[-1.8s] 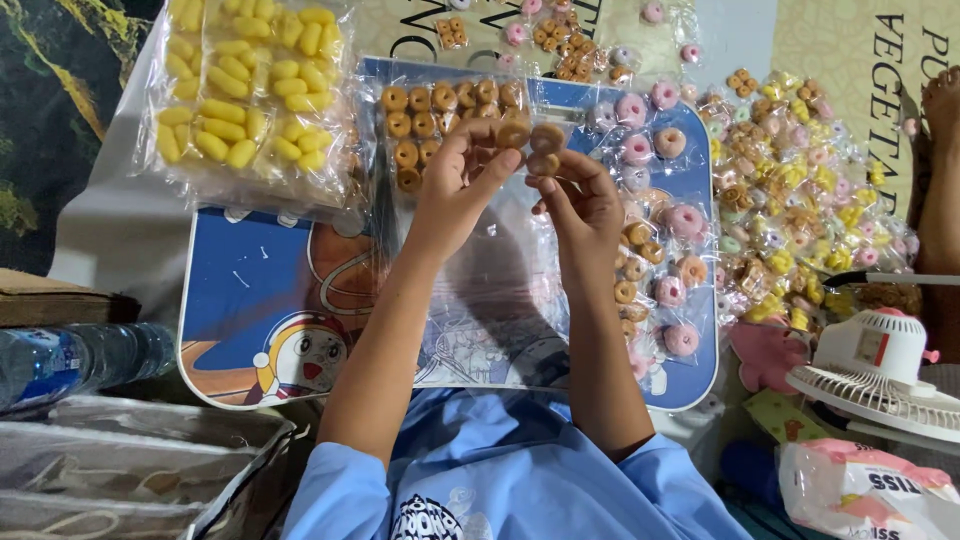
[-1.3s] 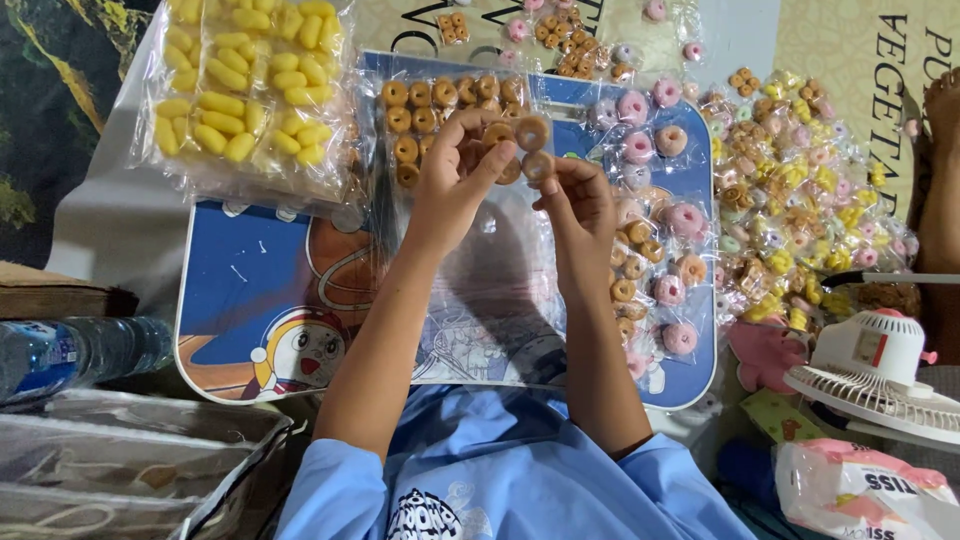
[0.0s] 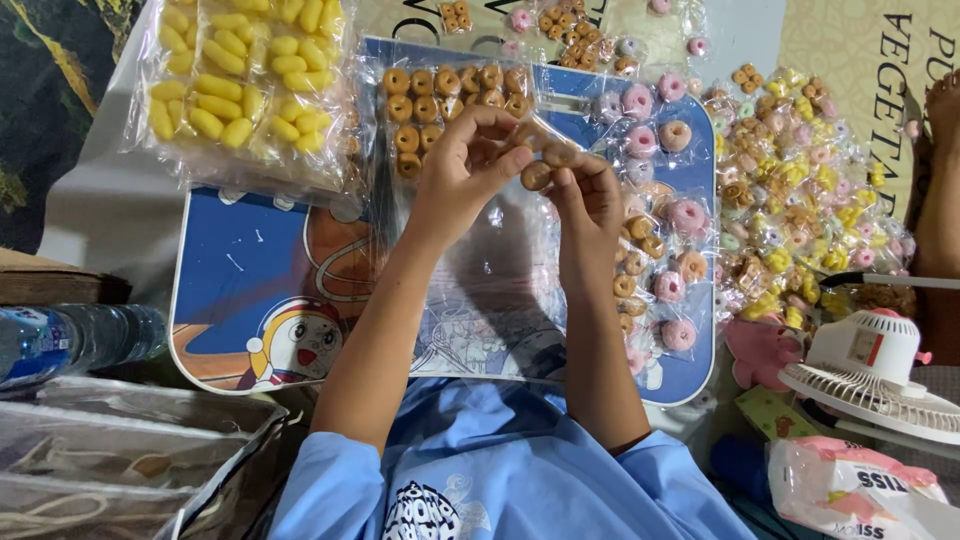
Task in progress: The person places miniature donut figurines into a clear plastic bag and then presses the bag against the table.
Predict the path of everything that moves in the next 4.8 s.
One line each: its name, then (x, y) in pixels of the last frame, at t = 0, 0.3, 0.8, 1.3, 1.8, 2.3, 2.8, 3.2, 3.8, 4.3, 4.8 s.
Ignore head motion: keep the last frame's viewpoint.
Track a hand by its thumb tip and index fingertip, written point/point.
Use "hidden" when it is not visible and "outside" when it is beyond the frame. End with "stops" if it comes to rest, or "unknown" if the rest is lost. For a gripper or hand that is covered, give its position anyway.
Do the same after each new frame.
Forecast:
small clear packet of four brown mini donuts: (537, 154) (536, 153) (534, 161) (534, 166) (541, 175) (537, 176) (527, 156) (519, 138) (537, 164) (537, 169) (532, 173)
left hand: (529, 152)/(515, 129) (529, 157)/(516, 134) (538, 167)/(525, 139) (525, 152)/(519, 138) (525, 149)/(527, 152) (521, 149)/(520, 147) (505, 142)/(516, 115) (516, 151)/(507, 111) (531, 164)/(524, 144) (524, 156)/(522, 144) (508, 142)/(515, 147)
right hand: (564, 170)/(562, 162) (553, 172)/(558, 160) (555, 173)/(563, 160) (566, 170)/(573, 157) (585, 167)/(578, 167) (588, 168)/(583, 170) (553, 181)/(555, 179) (569, 176)/(579, 153) (552, 176)/(556, 165) stops

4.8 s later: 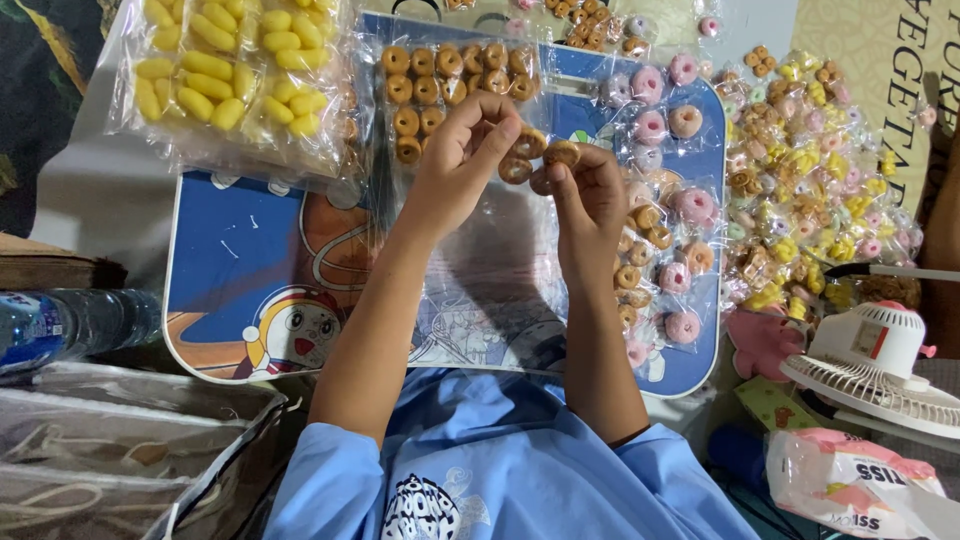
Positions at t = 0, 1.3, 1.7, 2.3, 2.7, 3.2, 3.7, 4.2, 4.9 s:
small clear packet of four brown mini donuts: (538, 160) (550, 129) (548, 141) (549, 150) (548, 152) (548, 152) (587, 133) (648, 132) (545, 264)
left hand: (514, 127)/(521, 133) (534, 145)/(523, 106) (531, 145)/(532, 133) (532, 140)/(529, 131) (534, 143)/(535, 135) (535, 147)/(531, 133) (387, 95)/(388, 43) (448, 253)/(454, 223) (457, 237)/(451, 236)
right hand: (559, 168)/(559, 157) (598, 167)/(613, 140) (569, 163)/(583, 146) (581, 160)/(583, 152) (584, 161)/(585, 154) (589, 160)/(589, 155) (596, 160)/(601, 149) (645, 182)/(681, 135) (560, 290)/(551, 281)

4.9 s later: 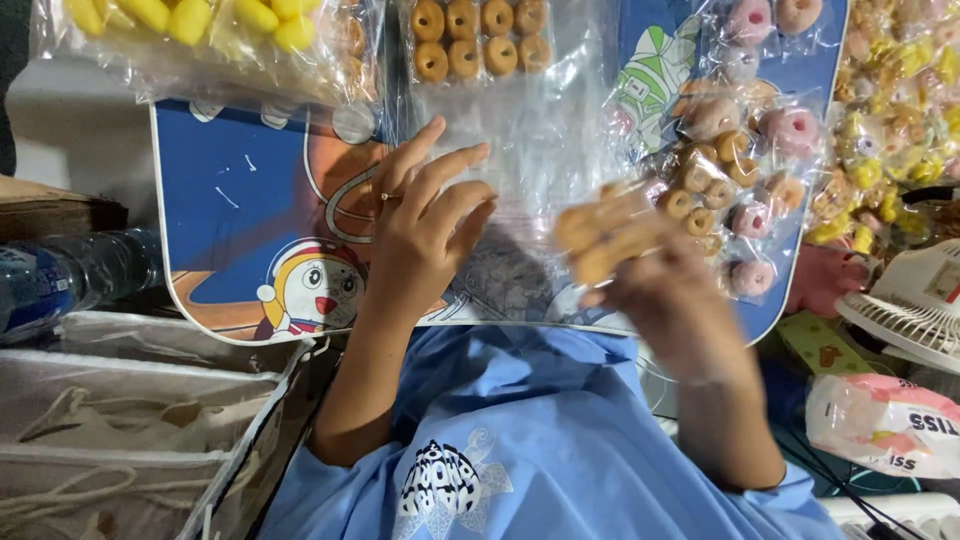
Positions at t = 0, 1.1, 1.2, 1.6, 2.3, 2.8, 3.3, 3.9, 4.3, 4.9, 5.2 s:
small clear packet of four brown mini donuts: (610, 235) (508, 46) (506, 43) (509, 43) (507, 41) (513, 41) (513, 42) (509, 41) (506, 41) (512, 31) (512, 31)
left hand: (496, 197)/(488, 196) (486, 195)/(482, 203) (487, 195)/(480, 202) (487, 195)/(481, 201) (486, 196)/(484, 202) (485, 196)/(482, 201) (484, 196)/(481, 202) (485, 195)/(483, 200) (483, 193)/(484, 201) (486, 194)/(487, 198) (506, 215)/(500, 199)
right hand: (628, 269)/(615, 254) (538, 92)/(547, 56) (529, 95)/(542, 50) (506, 167)/(541, 80) (474, 120)/(539, 35) (483, 133)/(486, 43) (479, 137)/(475, 59) (485, 139)/(490, 54) (463, 129)/(486, 52) (490, 250)/(492, 153) (688, 266)/(711, 207)

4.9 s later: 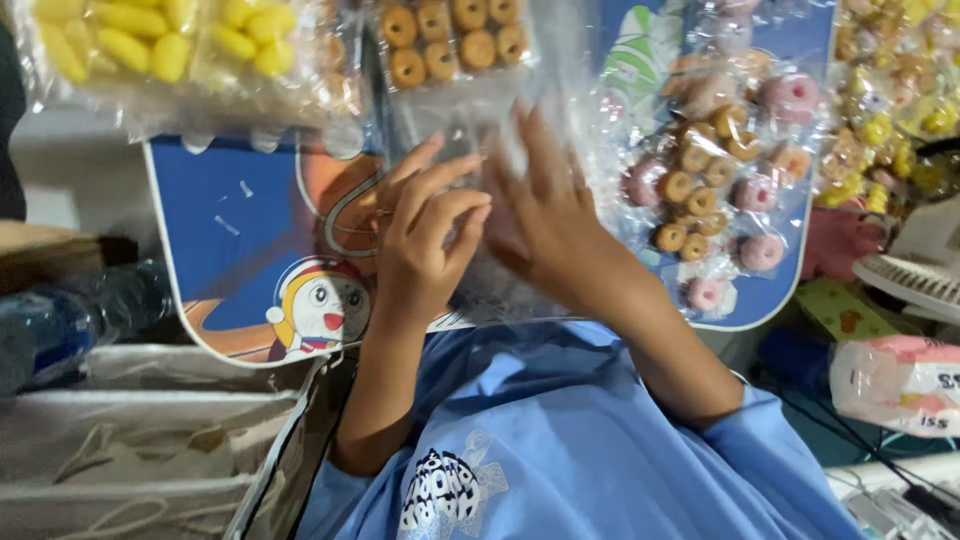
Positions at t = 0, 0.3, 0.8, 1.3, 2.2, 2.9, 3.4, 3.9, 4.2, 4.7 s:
small clear packet of four brown mini donuts: (693, 177) (693, 177) (709, 172) (725, 192) (561, 78) (562, 92) (555, 59) (544, 44) (547, 51) (547, 77)
left hand: (480, 197)/(482, 200) (502, 216)/(495, 200) (511, 210)/(508, 197) (525, 213)/(523, 188) (542, 59)/(538, 39) (525, 60)/(521, 63) (520, 84)/(531, 9) (523, 65)/(508, 17) (554, 82)/(538, 32) (553, 86)/(550, 68)
right hand: (492, 250)/(483, 153) (695, 247)/(712, 186) (702, 205)/(746, 152) (728, 191)/(776, 156) (630, 40)/(621, 36) (625, 58)/(620, 51) (635, 94)/(639, 88) (609, 76)/(637, 23) (604, 75)/(610, 34) (590, 81)/(584, 65)

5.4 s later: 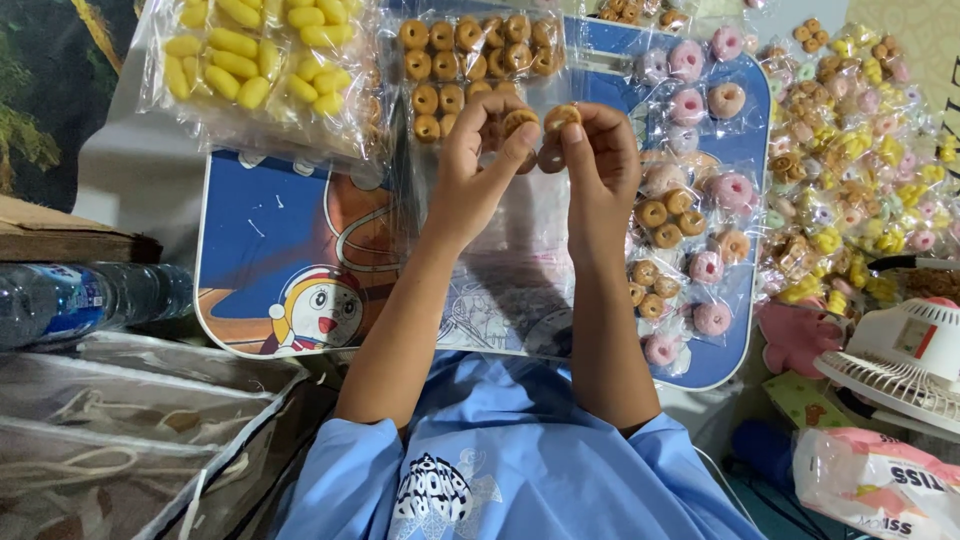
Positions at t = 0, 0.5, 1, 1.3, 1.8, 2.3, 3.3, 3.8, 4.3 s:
small clear packet of four brown mini donuts: (540, 135) (539, 125) (554, 112) (553, 118) (552, 103) (536, 121) (527, 140) (523, 142) (521, 146)
left hand: (531, 130)/(529, 116) (524, 129)/(524, 105) (510, 121)/(512, 113) (499, 111)/(519, 96) (527, 139)/(513, 92) (507, 134)/(518, 111) (492, 128)/(505, 113) stops
right hand: (570, 126)/(568, 117) (567, 130)/(565, 114) (578, 127)/(581, 112) (575, 142)/(573, 125) (598, 129)/(611, 99) (574, 127)/(573, 123) (575, 128)/(575, 129) (561, 138)/(572, 130) (571, 131)/(564, 134)

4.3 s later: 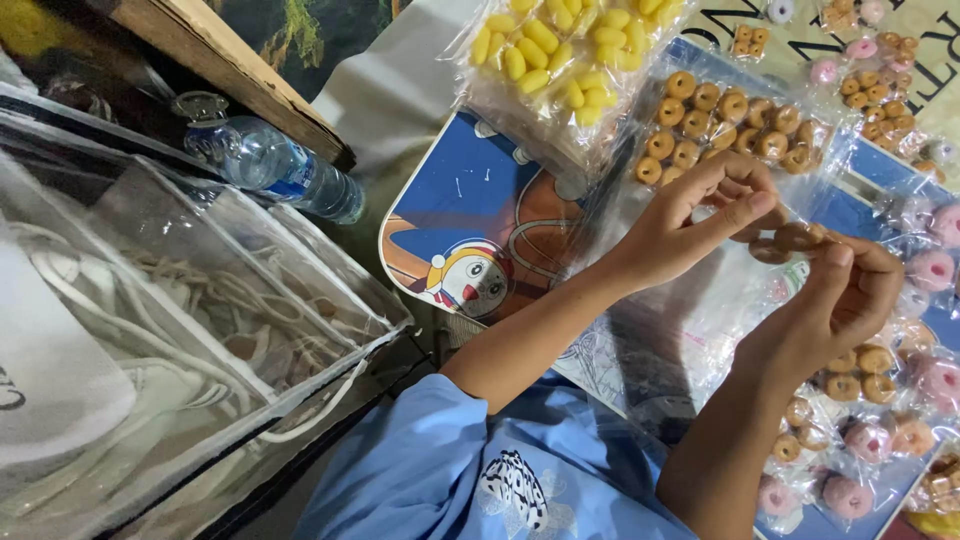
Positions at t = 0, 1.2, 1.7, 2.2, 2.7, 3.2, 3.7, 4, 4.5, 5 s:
small clear packet of four brown mini donuts: (777, 234) (774, 226) (791, 210) (778, 217) (780, 210) (783, 211) (815, 217) (813, 227) (871, 233) outside
left hand: (765, 205)/(774, 203) (762, 195)/(777, 192) (779, 210)/(791, 167) (792, 201)/(792, 176) (796, 216)/(792, 186) (787, 213)/(784, 184) (787, 207)/(786, 189) (767, 188)/(780, 191) (770, 255)/(800, 195) (692, 289)/(703, 294)
right hand: (842, 244)/(827, 242) (843, 246)/(851, 247) (848, 236)/(855, 231) (828, 236)/(830, 234) (811, 231)/(837, 212) (806, 232)/(827, 211) (832, 235)/(848, 215) (829, 235)/(844, 208) (857, 263)/(915, 244) (930, 275)/outside

